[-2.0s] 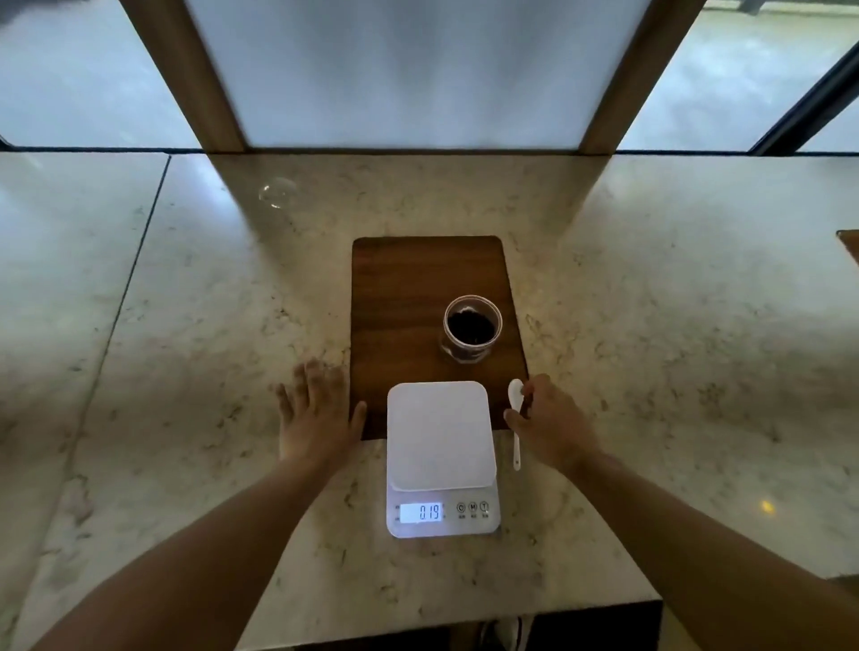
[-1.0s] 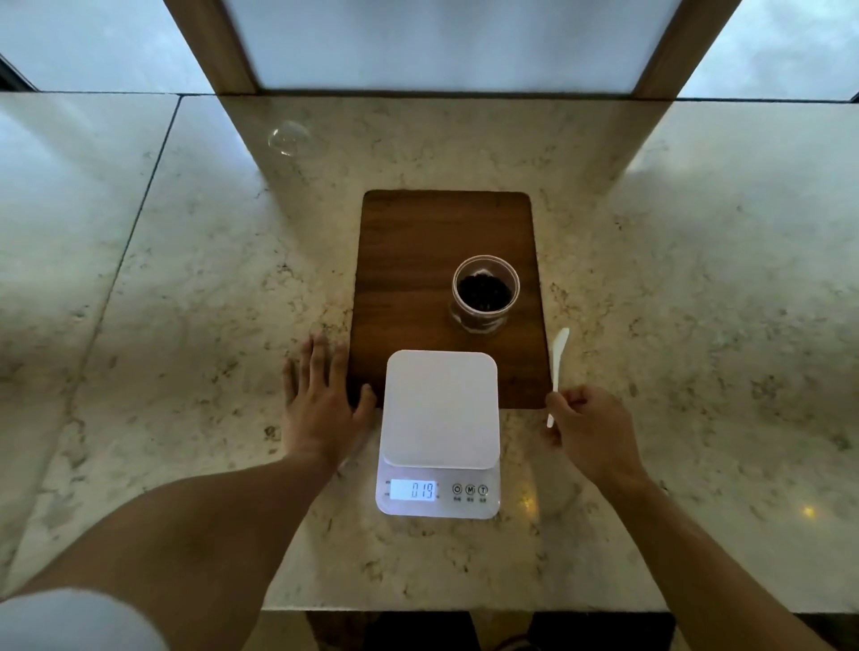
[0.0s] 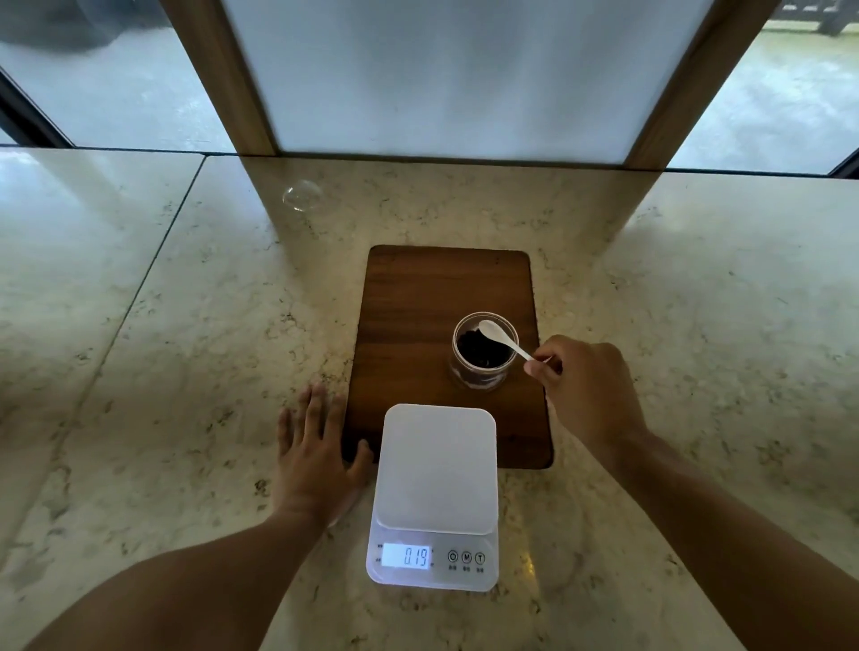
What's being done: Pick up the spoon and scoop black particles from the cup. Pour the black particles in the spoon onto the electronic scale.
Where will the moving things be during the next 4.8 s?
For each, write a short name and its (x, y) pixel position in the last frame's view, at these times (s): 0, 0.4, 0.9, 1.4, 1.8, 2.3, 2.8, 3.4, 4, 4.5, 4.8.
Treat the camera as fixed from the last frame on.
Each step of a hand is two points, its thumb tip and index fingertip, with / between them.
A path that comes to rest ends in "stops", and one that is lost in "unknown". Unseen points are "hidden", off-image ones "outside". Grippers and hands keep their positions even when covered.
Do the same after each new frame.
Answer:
white plastic spoon: (515, 348) (512, 341) (510, 343) (511, 347) (507, 351) (504, 352) (504, 351) (514, 353) (483, 398) (475, 462) (481, 455)
spoonful of dark coffee beans: hidden hidden hidden hidden hidden (474, 345) (473, 343) (483, 342) (447, 387) (441, 453) (441, 457)
right hand: (526, 361)/(534, 355) (523, 342)/(539, 350) (533, 351)/(532, 350) (523, 344)/(537, 350) (523, 335)/(528, 356) (529, 343)/(530, 369) (531, 349)/(526, 369) (548, 350)/(541, 374) (520, 390)/(517, 420) (508, 457)/(505, 480) (514, 455)/(510, 469)

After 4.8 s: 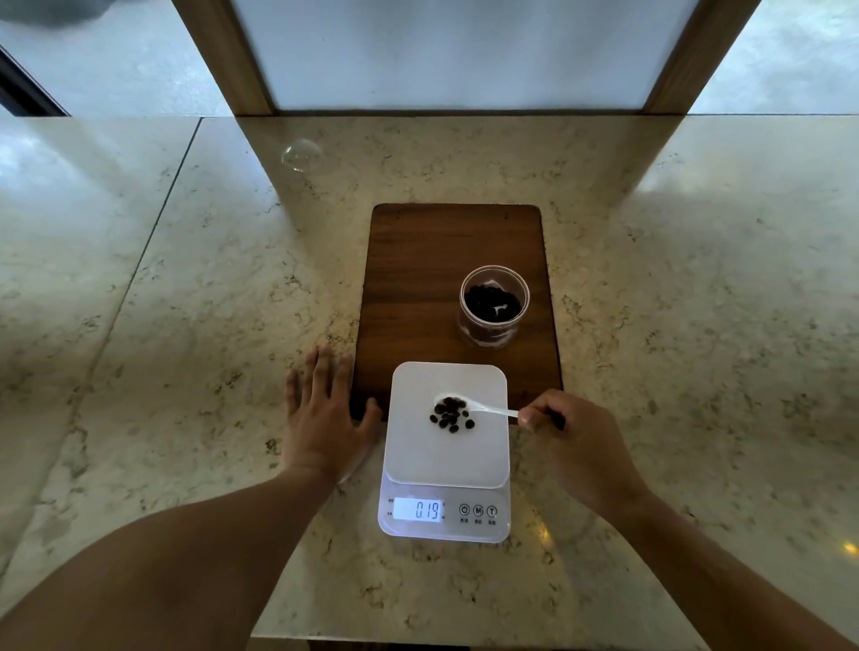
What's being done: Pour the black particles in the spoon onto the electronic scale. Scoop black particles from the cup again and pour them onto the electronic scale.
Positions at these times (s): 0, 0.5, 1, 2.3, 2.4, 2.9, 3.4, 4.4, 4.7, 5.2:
white plastic spoon: (491, 409) (494, 394) (527, 292) (516, 305) (516, 304) (519, 305) (516, 302) (495, 410) (494, 407) (497, 394)
spoonful of dark coffee beans: hidden hidden hidden (481, 298) (481, 297) (484, 298) (478, 292) (457, 404) (456, 409) (457, 416)
right hand: (526, 409)/(521, 423) (537, 399)/(537, 411) (547, 293)/(552, 310) (541, 294)/(533, 315) (542, 295)/(535, 314) (550, 299)/(542, 320) (554, 298)/(544, 322) (529, 410)/(522, 424) (531, 407)/(528, 421) (540, 400)/(539, 415)

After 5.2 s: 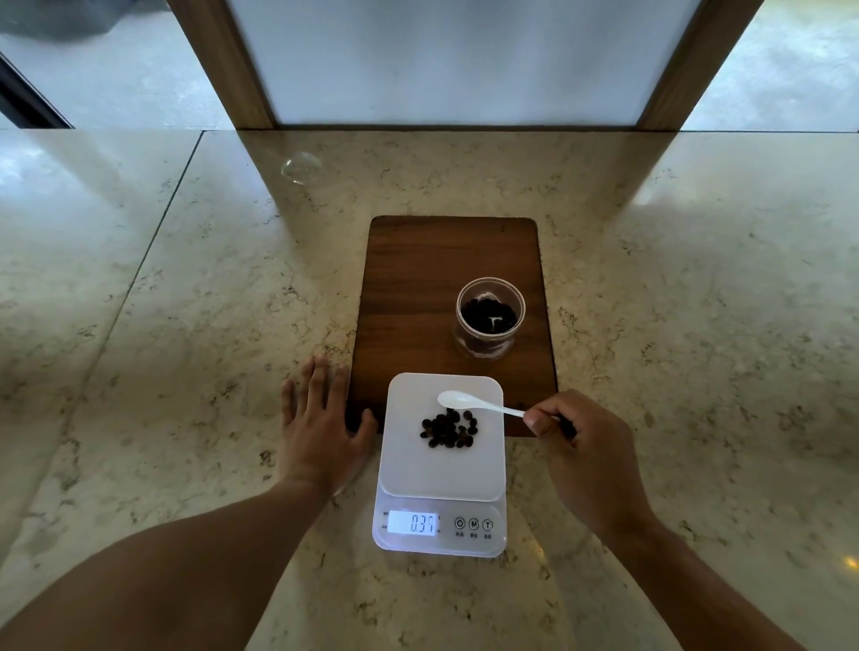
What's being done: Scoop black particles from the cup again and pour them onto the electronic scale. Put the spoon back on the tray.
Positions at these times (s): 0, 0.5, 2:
white plastic spoon: (493, 407) (494, 403) (536, 435)
right hand: (535, 412)/(534, 428) (533, 411)/(532, 423) (532, 467)/(541, 480)

